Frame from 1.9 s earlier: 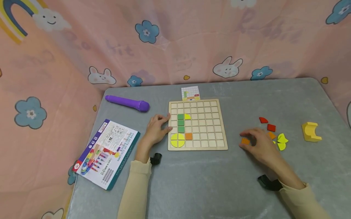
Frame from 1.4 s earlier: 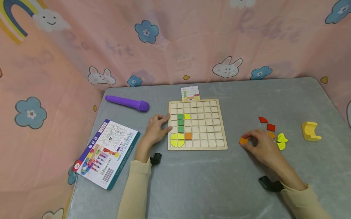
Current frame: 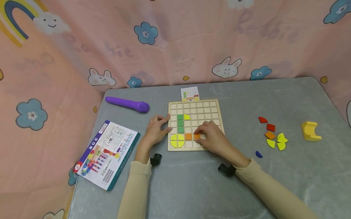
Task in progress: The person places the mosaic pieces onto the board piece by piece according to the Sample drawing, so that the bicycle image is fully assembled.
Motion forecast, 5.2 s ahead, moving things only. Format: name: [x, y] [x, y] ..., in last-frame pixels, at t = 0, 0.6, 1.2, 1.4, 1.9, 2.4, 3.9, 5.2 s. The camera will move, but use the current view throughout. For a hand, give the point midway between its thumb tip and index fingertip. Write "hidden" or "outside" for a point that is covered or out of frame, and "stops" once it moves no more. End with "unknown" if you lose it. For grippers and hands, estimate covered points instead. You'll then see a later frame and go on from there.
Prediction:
orange square tile: [270, 135] [270, 135] [270, 135] [270, 135] [269, 135] [254, 132] [203, 136] [203, 136]
right hand: [200, 138] [199, 137] [223, 138] [241, 139] [272, 136] [256, 132] [208, 137] [260, 154]

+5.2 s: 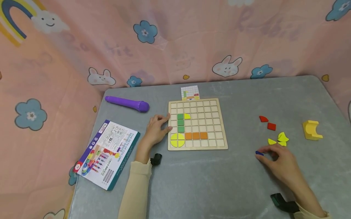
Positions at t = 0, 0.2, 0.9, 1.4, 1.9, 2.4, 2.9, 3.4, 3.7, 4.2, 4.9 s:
blue semicircle tile: [259, 153] [255, 148] [209, 137] [196, 142] stops
yellow quarter-circle tile: [281, 136] [281, 136] [281, 136] [281, 136] [281, 136] [281, 136] [282, 136] [282, 136] [282, 136] [276, 133] [219, 134]
right hand: [260, 153] [256, 149] [212, 139] [200, 143] [201, 142] [227, 136] [255, 129] [273, 127] [283, 133] [278, 130] [224, 131]

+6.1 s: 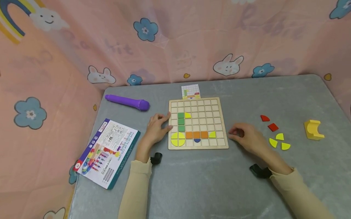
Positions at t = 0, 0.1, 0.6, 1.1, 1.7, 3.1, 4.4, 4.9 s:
yellow quarter-circle tile: [273, 142] [273, 142] [273, 141] [265, 138] [235, 132] [219, 135] stops
yellow quarter-circle tile: [285, 146] [285, 146] [285, 146] [285, 146] [285, 146] [285, 146] [286, 145] [273, 138]
right hand: [233, 136] [241, 137] [272, 141] [261, 140] [237, 133] [225, 131] [288, 146] [270, 139]

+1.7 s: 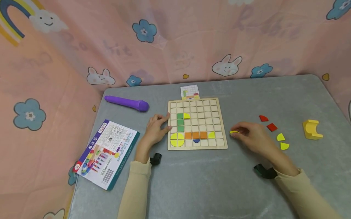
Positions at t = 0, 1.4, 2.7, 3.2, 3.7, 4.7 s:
yellow quarter-circle tile: [234, 132] [219, 135] stops
yellow quarter-circle tile: [284, 146] [284, 146] [285, 145] [271, 138] [226, 139] [212, 142]
right hand: [236, 133] [224, 132] [287, 146] [269, 139] [231, 139] [218, 139]

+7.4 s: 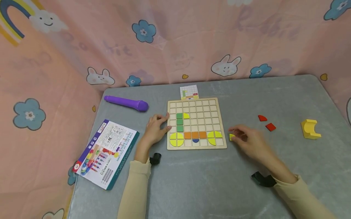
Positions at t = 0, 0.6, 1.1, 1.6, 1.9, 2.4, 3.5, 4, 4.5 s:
yellow quarter-circle tile: [232, 137] [220, 142] stops
red square tile: [270, 127] [270, 127] [270, 127] [270, 127] [270, 127] [270, 126] [219, 126] stops
right hand: [234, 136] [226, 139] [224, 139] [242, 130] [262, 123] [274, 126] [224, 124] [221, 125] [226, 123]

